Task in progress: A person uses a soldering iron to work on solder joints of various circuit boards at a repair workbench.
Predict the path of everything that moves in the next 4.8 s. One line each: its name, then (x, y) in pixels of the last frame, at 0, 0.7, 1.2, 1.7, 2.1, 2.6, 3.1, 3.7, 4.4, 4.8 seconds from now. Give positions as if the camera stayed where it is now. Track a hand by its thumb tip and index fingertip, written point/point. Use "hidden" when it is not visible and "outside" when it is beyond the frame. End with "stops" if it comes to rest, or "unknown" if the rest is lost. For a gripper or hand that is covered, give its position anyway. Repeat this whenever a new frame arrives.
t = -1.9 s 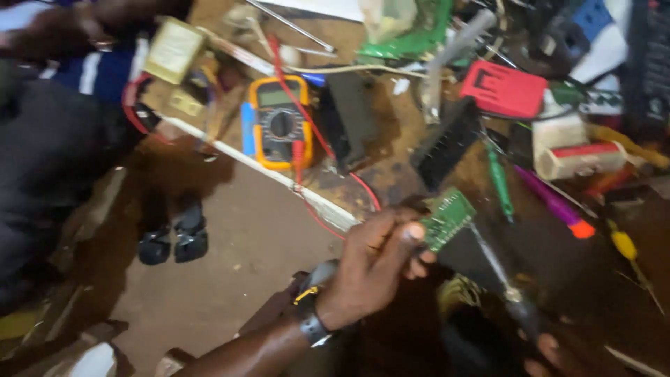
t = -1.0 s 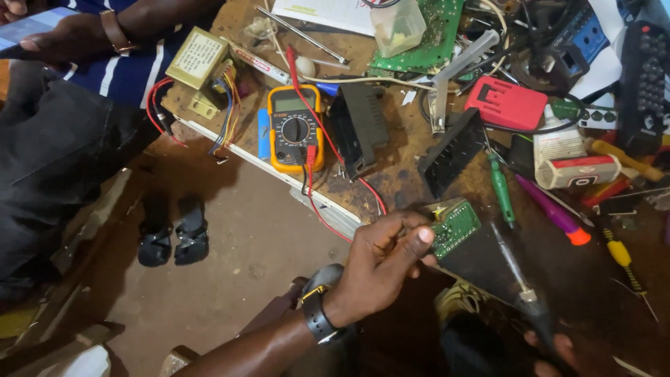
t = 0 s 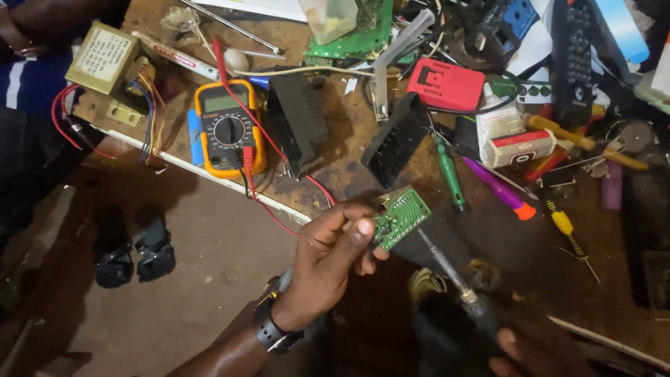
small green and brown circuit board: (400, 217) (403, 216) (407, 218) (407, 220) (404, 220) (348, 201) (382, 221) (476, 309) (481, 313) (482, 314)
soldering iron with black handle: (469, 296) (486, 277) (456, 297) (485, 286) (482, 283) (481, 276) (483, 274) (527, 273) (520, 275) (525, 272)
left hand: (366, 227)/(377, 224) (365, 226)/(379, 217) (372, 231)/(383, 220) (373, 232)/(385, 221) (365, 227)/(377, 217) (318, 205)/(342, 201) (351, 232)/(361, 229) (463, 325)/(472, 317) (467, 324)/(464, 319) (457, 328)/(465, 321)
right hand: (504, 356)/(501, 322) (500, 325)/(486, 309) (486, 366)/(498, 331) (496, 366)/(510, 329) (503, 360)/(503, 318) (500, 346)/(518, 311) (506, 346)/(519, 307) (499, 350)/(542, 329) (504, 338)/(533, 329) (498, 339)/(536, 327)

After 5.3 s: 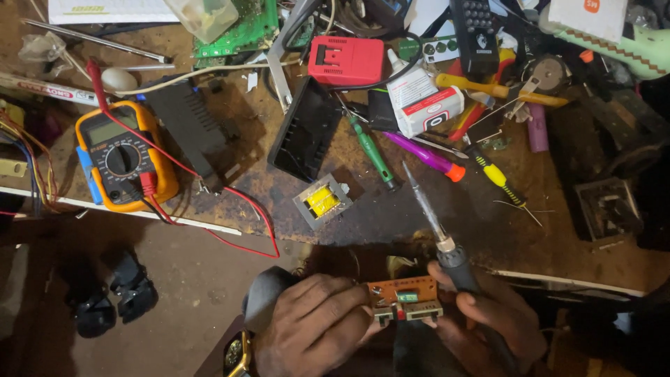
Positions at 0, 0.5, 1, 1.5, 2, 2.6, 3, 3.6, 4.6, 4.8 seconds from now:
small green and brown circuit board: (405, 298) (407, 300) (407, 300) (406, 299) (392, 278) (389, 277) (387, 276) stops
left hand: (386, 320)/(366, 314) (381, 322)/(369, 282) (381, 325)/(371, 286) (383, 327)/(370, 288) (370, 308)/(357, 263) (360, 305)/(357, 263) (360, 306)/(354, 262) stops
right hand: (437, 325)/(458, 300) (443, 326)/(467, 305) (439, 322)/(462, 298) (444, 326)/(458, 298) (442, 313)/(466, 284) (450, 311)/(459, 286) (450, 312)/(456, 284) (453, 309)/(455, 284) (458, 324)/(453, 297) (460, 323)/(450, 292)

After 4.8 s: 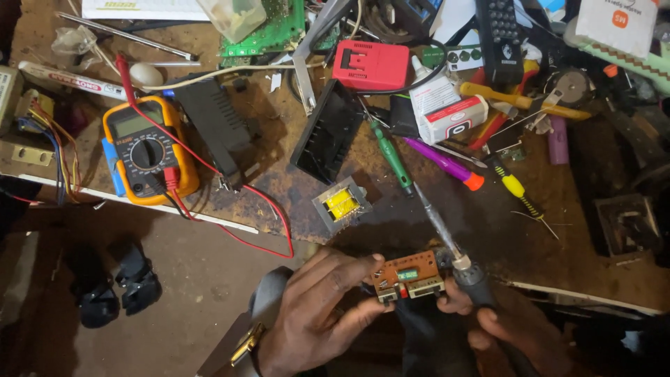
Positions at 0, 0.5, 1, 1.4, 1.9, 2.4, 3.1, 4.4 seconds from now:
small green and brown circuit board: (407, 276) (382, 251) (374, 246) (374, 243) (390, 264) (400, 271) (406, 278) (392, 258)
soldering iron with black handle: (462, 264) (466, 261) (462, 258) (467, 254) (475, 244) (466, 242) (459, 261) (446, 258)
left hand: (382, 306)/(377, 260) (358, 272)/(364, 247) (339, 255)/(358, 268) (343, 255)/(354, 277) (371, 289)/(377, 259) (385, 300)/(369, 258) (385, 304)/(382, 285) (362, 265)/(377, 259)
right hand: (480, 332)/(471, 300) (481, 336)/(484, 305) (479, 333)/(483, 299) (469, 338)/(486, 300) (444, 333)/(496, 296) (459, 332)/(486, 289) (457, 338)/(477, 309) (462, 343)/(473, 301)

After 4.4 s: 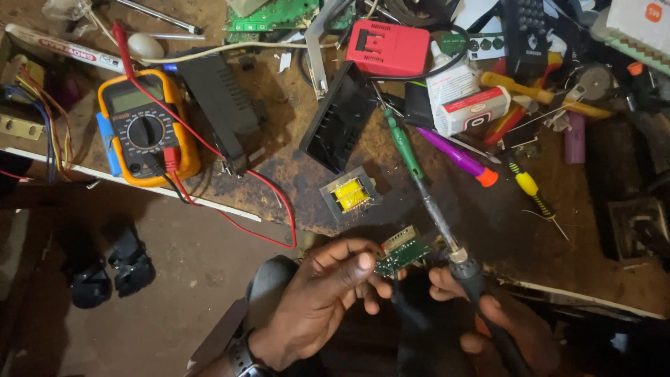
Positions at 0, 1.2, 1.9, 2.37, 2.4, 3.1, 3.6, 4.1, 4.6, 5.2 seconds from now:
small green and brown circuit board: (401, 253) (404, 262) (422, 293) (424, 295) (424, 296) (393, 258) stops
soldering iron with black handle: (459, 256) (462, 253) (472, 257) (472, 257) (472, 257) (470, 255) (468, 253) (467, 249) stops
left hand: (371, 260)/(385, 254) (383, 288)/(386, 270) (403, 323)/(398, 298) (410, 345)/(401, 308) (409, 344)/(399, 307) (355, 263)/(374, 268) (350, 257)/(371, 268) (350, 257)/(367, 262) stops
right hand: (472, 343)/(487, 301) (447, 338)/(490, 298) (474, 366)/(493, 307) (466, 353)/(500, 310) (468, 353)/(499, 308) (463, 356)/(495, 302) (464, 351)/(494, 301) (465, 345)/(493, 296) stops

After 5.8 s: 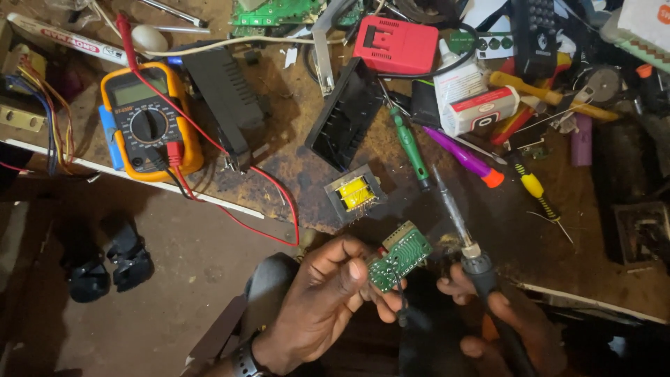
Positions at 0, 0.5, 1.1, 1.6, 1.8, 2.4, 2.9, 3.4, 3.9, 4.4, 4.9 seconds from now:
small green and brown circuit board: (399, 258) (400, 257) (396, 259) (394, 255) (394, 257) (394, 253) (394, 252) (391, 249) stops
soldering iron with black handle: (471, 251) (472, 249) (469, 252) (497, 246) (491, 259) (475, 302) (473, 298) (469, 298) stops
left hand: (360, 262)/(379, 266) (358, 258)/(382, 261) (360, 269)/(383, 266) (387, 302)/(370, 273) (385, 301)/(371, 272) (368, 280)/(374, 251) (365, 278)/(373, 250) (360, 274)/(370, 247) (359, 271)/(369, 244) stops
right hand: (470, 346)/(497, 298) (468, 349)/(498, 294) (475, 348)/(496, 300) (544, 282)/(518, 268) (552, 286)/(542, 274) (550, 329)/(526, 306) (545, 326)/(522, 303) (533, 337)/(515, 312) (530, 342)/(513, 315) (517, 324)/(494, 306) (519, 328)/(505, 304)

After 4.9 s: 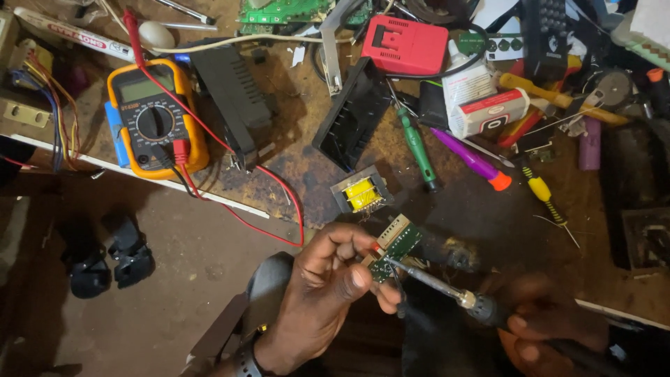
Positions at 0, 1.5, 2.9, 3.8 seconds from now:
small green and brown circuit board: (394, 247) (405, 255) (282, 228) (316, 228)
soldering iron with black handle: (467, 299) (501, 258) hidden hidden
left hand: (359, 270)/(371, 239) (391, 289)/(383, 260) (267, 255)/(261, 238) (301, 259)/(284, 227)
right hand: (521, 330)/(508, 306) (553, 269)/(531, 269) outside outside

